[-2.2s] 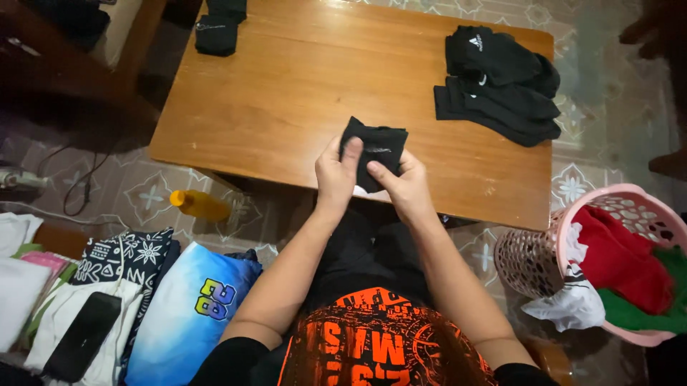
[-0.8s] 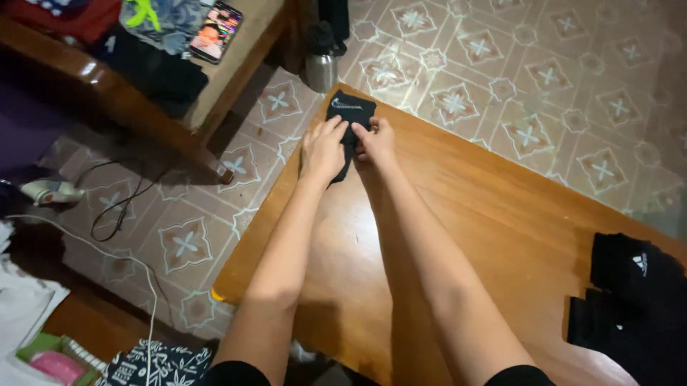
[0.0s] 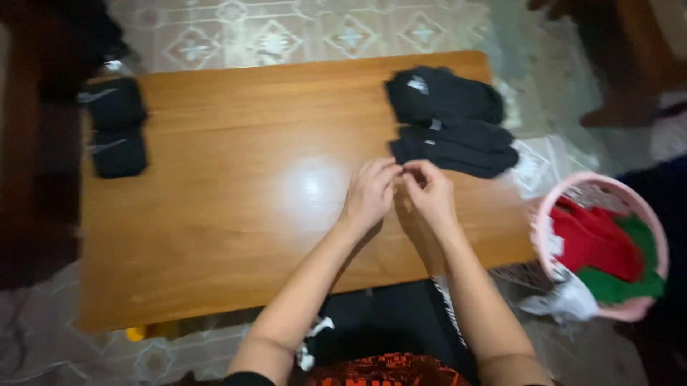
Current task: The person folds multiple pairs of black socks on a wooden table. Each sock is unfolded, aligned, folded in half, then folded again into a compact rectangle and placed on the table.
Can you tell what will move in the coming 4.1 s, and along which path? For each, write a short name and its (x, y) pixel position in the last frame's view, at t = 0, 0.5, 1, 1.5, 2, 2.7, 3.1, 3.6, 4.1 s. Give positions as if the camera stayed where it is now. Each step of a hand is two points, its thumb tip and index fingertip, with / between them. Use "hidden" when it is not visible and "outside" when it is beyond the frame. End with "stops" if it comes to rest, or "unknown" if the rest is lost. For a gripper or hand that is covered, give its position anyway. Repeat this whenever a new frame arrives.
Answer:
short black Nike sock: (462, 133) (451, 176) (407, 232) (389, 231) (396, 233) (422, 274) (416, 263) (403, 256) (395, 260)
longer black Nike sock: (451, 157) (438, 201) (415, 268) (402, 281) (402, 281) (402, 281) (402, 281) hidden hidden
left hand: (389, 180)/(398, 168) (401, 208)/(407, 192) (358, 226)/(348, 225) (363, 212)/(360, 203) (369, 200)/(372, 198) (397, 223)/(396, 216) (380, 233)/(379, 222) (360, 215)/(375, 217) (364, 217)/(356, 235)
right hand: (406, 177)/(405, 169) (426, 220)/(429, 196) (421, 215)/(421, 197) (394, 227)/(395, 202) (410, 206)/(406, 198) (428, 245)/(433, 239) (448, 222)/(448, 221) (413, 231)/(412, 223) (402, 233)/(399, 219)

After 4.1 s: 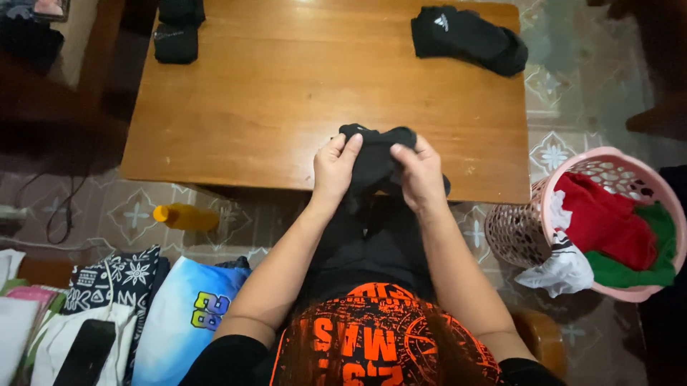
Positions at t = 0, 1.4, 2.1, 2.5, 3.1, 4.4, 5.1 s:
short black Nike sock: (376, 155) (364, 166) (381, 170) (377, 180) (394, 171) (382, 111) (385, 107)
short black Nike sock: hidden hidden hidden hidden (376, 140) (376, 140) (384, 163)
left hand: (358, 137)/(350, 155) (309, 142)/(318, 142) (359, 154)/(354, 151) (382, 173)/(381, 166) (347, 195)/(358, 185) (366, 124)/(359, 98) (353, 159)/(354, 150)
right hand: (390, 150)/(390, 139) (405, 175)/(408, 176) (415, 173)/(421, 158) (397, 180)/(402, 173) (430, 168)/(432, 161) (401, 132)/(406, 112) (412, 175)/(422, 167)

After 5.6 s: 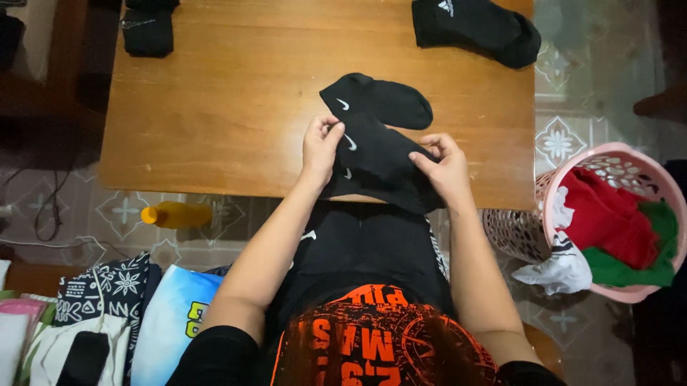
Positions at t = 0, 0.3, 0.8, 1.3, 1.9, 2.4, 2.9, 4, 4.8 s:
short black Nike sock: (384, 153) (381, 104) (380, 89) (376, 102) stops
longer black Nike sock: (370, 187) (370, 187) (370, 187) (383, 158) (392, 126) (376, 172) (369, 170) (383, 160) (360, 168)
longer black Nike sock: hidden hidden hidden hidden (376, 177) (376, 177) (372, 176) (381, 161) (372, 168)
left hand: (345, 128)/(341, 123) (333, 92)/(326, 82) (338, 98)/(321, 73) (342, 151)/(332, 136) (335, 110)/(330, 95) (325, 150)/(317, 131) (326, 158)/(317, 146) (309, 136)/(305, 127) (355, 166)/(346, 133)
right hand: (414, 155)/(424, 150) (421, 110)/(428, 109) (418, 99)/(430, 75) (427, 165)/(436, 157) (454, 126)/(462, 120) (422, 179)/(426, 161) (417, 187)/(424, 169) (452, 159)/(481, 143) (377, 151)/(380, 140)

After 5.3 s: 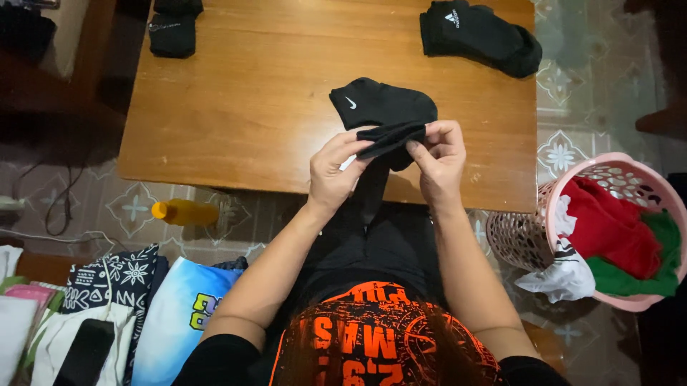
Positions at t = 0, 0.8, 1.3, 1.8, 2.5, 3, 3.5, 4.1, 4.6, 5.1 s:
longer black Nike sock: (383, 150) (379, 152) (372, 155) (345, 126) (340, 122) (341, 130) (337, 150) (340, 142) stops
left hand: (370, 157)/(370, 142) (363, 150)/(361, 142) (370, 199)/(367, 186) (328, 168)/(322, 158) (337, 145)/(329, 147) (334, 148)/(326, 152) (338, 183)/(338, 161) (329, 137)/(317, 134) (332, 138)/(311, 132) (327, 141)/(311, 119)
right hand: (410, 144)/(429, 132) (403, 146)/(410, 129) (381, 93)/(382, 87) (349, 201)/(340, 167) (343, 145)/(363, 127) (344, 185)/(343, 152) (351, 169)/(349, 160) (350, 129)/(358, 124) (346, 121)/(356, 120) (347, 135)/(356, 107)

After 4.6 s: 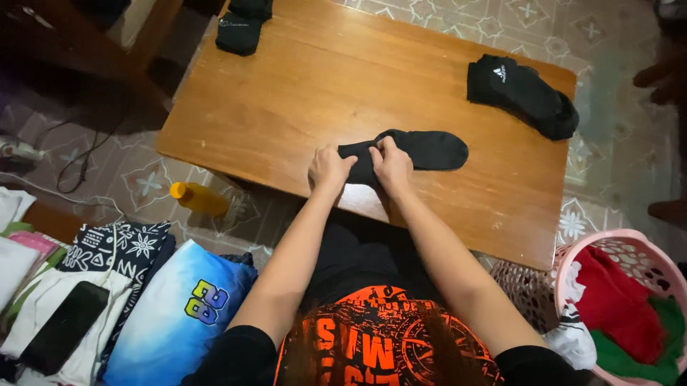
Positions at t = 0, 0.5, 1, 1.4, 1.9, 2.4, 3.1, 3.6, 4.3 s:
longer black Nike sock: (362, 162) (363, 163) (377, 164) (379, 173) (383, 175) (381, 178) (385, 184) (365, 167) (372, 187)
left hand: (354, 160)/(335, 151) (351, 163)/(340, 139) (364, 168)/(362, 153) (373, 172)/(376, 158) (364, 171)/(372, 159) (367, 172)/(376, 159) (367, 149)/(366, 151) (384, 175)/(387, 172) (373, 166)/(368, 173)
right hand: (371, 147)/(381, 148) (371, 161)/(385, 136) (408, 158)/(409, 138) (390, 178)/(399, 167) (397, 183)/(409, 173) (376, 188)/(398, 168) (383, 185)/(398, 172) (391, 162)/(383, 168) (372, 179)/(375, 174)

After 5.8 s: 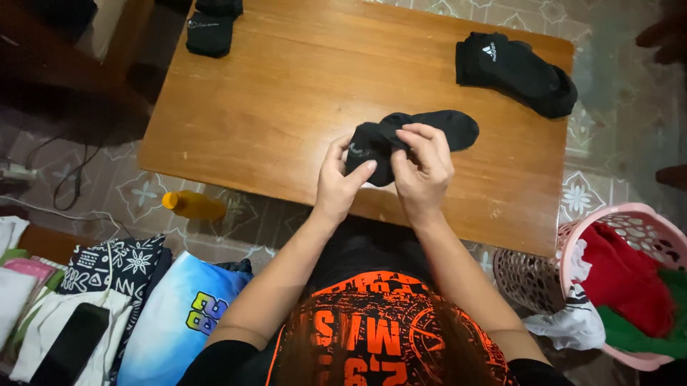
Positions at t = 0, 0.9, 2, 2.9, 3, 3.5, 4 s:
short black Nike sock: (435, 128) (435, 128) (278, 147) (227, 128) (226, 127) (204, 152) (155, 206)
longer black Nike sock: (375, 152) (376, 162) (222, 113) (205, 83) stops
left hand: (370, 161)/(359, 143) (357, 145)/(366, 136) (234, 121)/(220, 120) (222, 153)/(209, 153) (219, 149)/(208, 151) (205, 157)/(188, 139) (183, 209)/(171, 203)
right hand: (398, 147)/(400, 133) (389, 144)/(389, 137) (264, 177)/(255, 162) (247, 130)/(238, 119) (250, 134)/(243, 121) (221, 151)/(206, 110) (190, 194)/(193, 183)

